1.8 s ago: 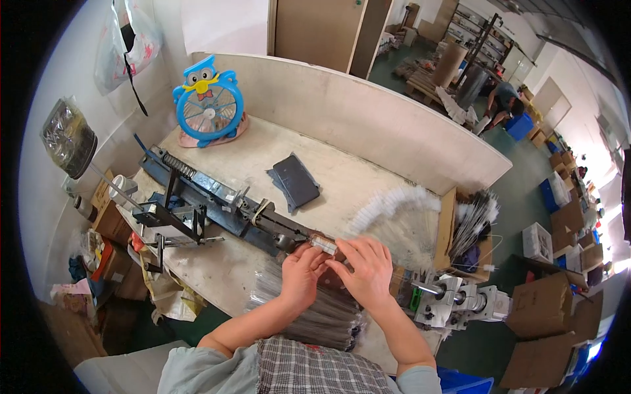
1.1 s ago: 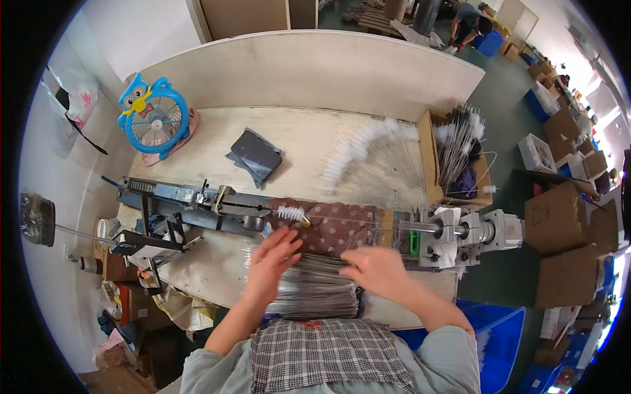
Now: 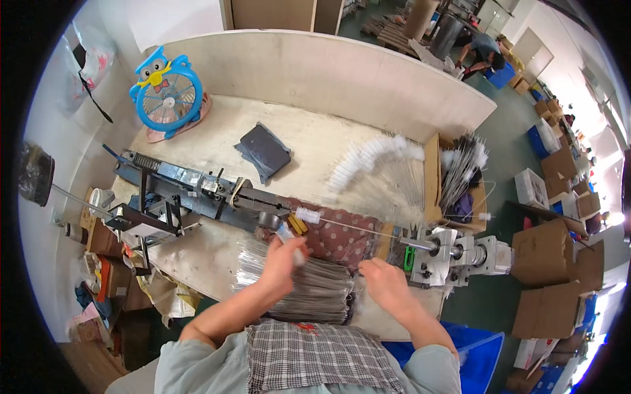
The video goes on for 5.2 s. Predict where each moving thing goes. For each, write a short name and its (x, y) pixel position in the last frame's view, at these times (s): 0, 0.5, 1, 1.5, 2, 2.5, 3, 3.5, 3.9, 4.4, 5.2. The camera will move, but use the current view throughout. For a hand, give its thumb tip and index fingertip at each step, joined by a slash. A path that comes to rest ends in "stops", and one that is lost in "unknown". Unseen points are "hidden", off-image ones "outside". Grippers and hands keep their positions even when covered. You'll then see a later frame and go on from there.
yellow slotted wooden guide: (297, 225) (297, 225) (297, 225) (297, 223) (298, 221) (299, 219) (305, 239) (329, 215) (345, 228) (299, 205) (298, 202)
white-wrapped clamp lever: (292, 245) (223, 218) (223, 218) (255, 231) (286, 239) (274, 233) (279, 239) stops
wire stem brush with white bristles: hidden (413, 198) (383, 224) (353, 226) (352, 224) (336, 219) (336, 219) (336, 219) (336, 219) (336, 219) (300, 209)
tuft of white bristles: hidden hidden hidden hidden hidden hidden hidden (283, 247) (334, 217) (299, 209) (299, 209)
left hand: (297, 236)/(301, 239) (312, 266)/(322, 277) (373, 217)/(373, 214) (254, 227)/(272, 239) (293, 234)/(277, 250) (289, 242)/(281, 239) (185, 229)/(195, 233) (269, 244)/(274, 245) (329, 225)/(334, 225) (295, 215)/(303, 220) (293, 214)/(301, 211)
right hand: (362, 277)/(362, 273) (444, 223)/(441, 212) (397, 226)/(397, 222) (291, 214)/(296, 212) (292, 210)/(296, 208) (304, 235)/(307, 226) (306, 243)/(312, 234) (343, 218)/(342, 209) (354, 230)/(352, 221) (310, 209)/(312, 204) (308, 219)/(306, 205)

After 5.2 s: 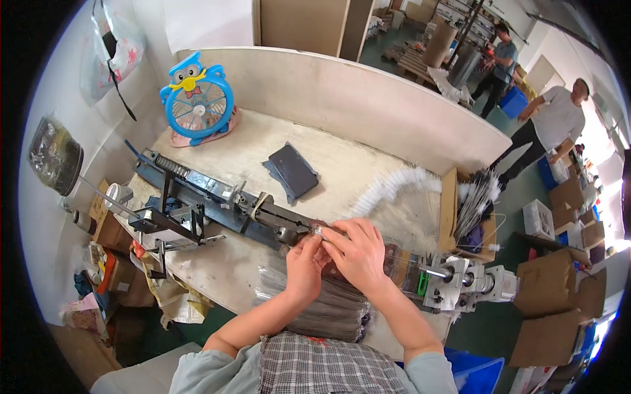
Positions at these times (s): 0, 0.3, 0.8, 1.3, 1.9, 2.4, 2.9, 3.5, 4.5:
yellow slotted wooden guide: (321, 227) (327, 230) (320, 230) (316, 230) (317, 231) (325, 230) (350, 247) stops
wire stem brush with white bristles: (320, 232) (324, 233) (326, 236) (325, 236) (324, 237) (331, 237) (367, 250) stops
tuft of white bristles: (318, 231) (322, 233) (324, 236) (322, 236) (322, 236) (328, 236) (334, 237) stops
left hand: (314, 236)/(321, 234) (318, 238)/(319, 235) (313, 238)/(320, 235) (311, 237)/(320, 235) (318, 240)/(319, 234) (313, 236)/(322, 235) (284, 234)/(311, 234) (168, 255)/(175, 254) (311, 240)/(319, 249)
right hand: (329, 243)/(328, 230) (337, 248)/(337, 235) (336, 248)/(337, 234) (331, 245)/(333, 230) (333, 247)/(333, 235) (337, 248)/(342, 232) (353, 257)/(355, 248) (357, 303)/(360, 301) (378, 302)/(376, 296)

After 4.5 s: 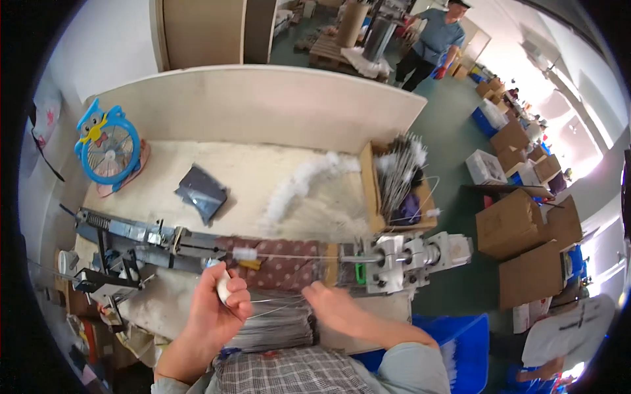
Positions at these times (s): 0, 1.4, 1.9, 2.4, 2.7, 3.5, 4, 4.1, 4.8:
yellow slotted wooden guide: (249, 264) hidden hidden (238, 264) (240, 276) (250, 256) (276, 260) (273, 267) (241, 258)
white-wrapped clamp lever: (223, 285) (177, 281) (228, 286) (220, 279) (218, 284) stops
wire stem brush with white bristles: (277, 305) (226, 261) (286, 255) (272, 254) stops
tuft of white bristles: hidden hidden hidden hidden hidden (223, 283) (272, 251) (254, 251) (239, 251)
left hand: (219, 263)/(229, 270) (228, 300)/(229, 292) (231, 279)/(223, 294) (237, 279)/(232, 280) (207, 278)/(203, 279) (210, 293)/(216, 295) (266, 260)/(273, 262) (249, 260)/(256, 262) (216, 255)/(240, 259)
right hand: (317, 302)/(313, 297) (235, 265)/(235, 260) (221, 257)/(223, 254) (255, 283)/(248, 274) (246, 283)/(243, 273) (267, 256)/(262, 247) (284, 261)/(281, 253) (283, 269)/(282, 256) (239, 255)/(240, 247)

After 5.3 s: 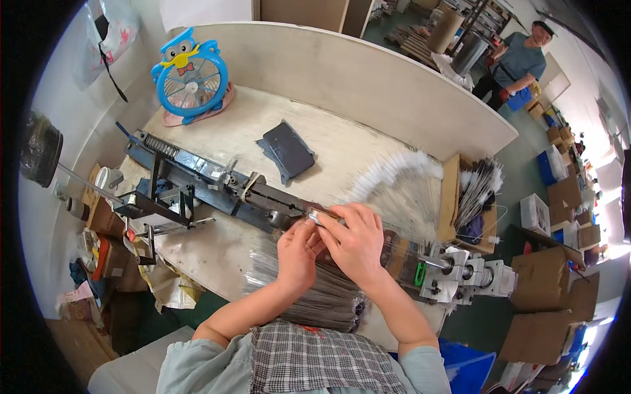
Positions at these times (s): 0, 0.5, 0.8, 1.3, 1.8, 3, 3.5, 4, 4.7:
yellow slotted wooden guide: (317, 212) (315, 212) (318, 213) (318, 213) (319, 212) (321, 226) stops
white-wrapped clamp lever: (298, 245) (298, 245) (298, 245) (298, 245) (298, 245) (298, 245) (298, 245) (246, 229) (242, 225)
wire stem brush with white bristles: (317, 218) (318, 218) (325, 221) (321, 220) (323, 220) (371, 240) (371, 240) (371, 240) (345, 217)
folded metal wire: hidden hidden hidden hidden hidden hidden hidden (360, 283) (384, 223)
tuft of white bristles: (314, 216) (316, 221) (317, 223) (315, 220) (320, 220) (342, 227) (342, 227) (342, 227) (340, 214)
left hand: (305, 221)/(317, 219) (317, 223)/(316, 221) (309, 222)/(316, 223) (311, 222)/(318, 221) (318, 222)/(317, 220) (130, 239)/(138, 242) (254, 243)/(263, 239) (241, 227)/(264, 244) (379, 236)/(380, 233)
right hand: (325, 229)/(326, 214) (330, 233)/(329, 219) (328, 232)/(328, 216) (328, 231)/(329, 219) (333, 234)/(335, 220) (366, 296)/(367, 291) (381, 292)/(375, 285) (397, 284)/(393, 274) (415, 243)/(416, 237)

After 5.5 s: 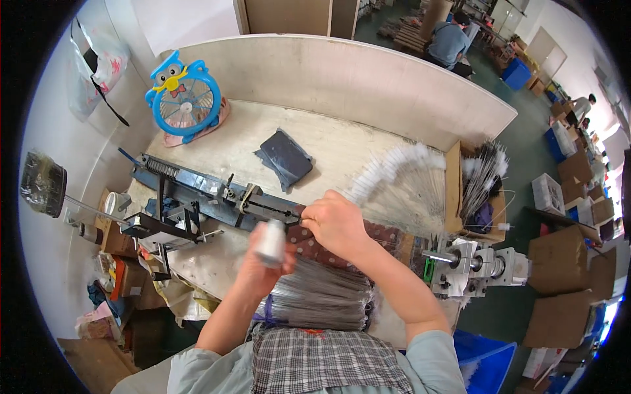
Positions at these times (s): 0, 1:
white-wrapped clamp lever: (271, 243) (296, 249)
left hand: (258, 227)/(285, 244) (215, 237)/(223, 241)
right hand: (305, 224)/(307, 220) (327, 254)/(333, 249)

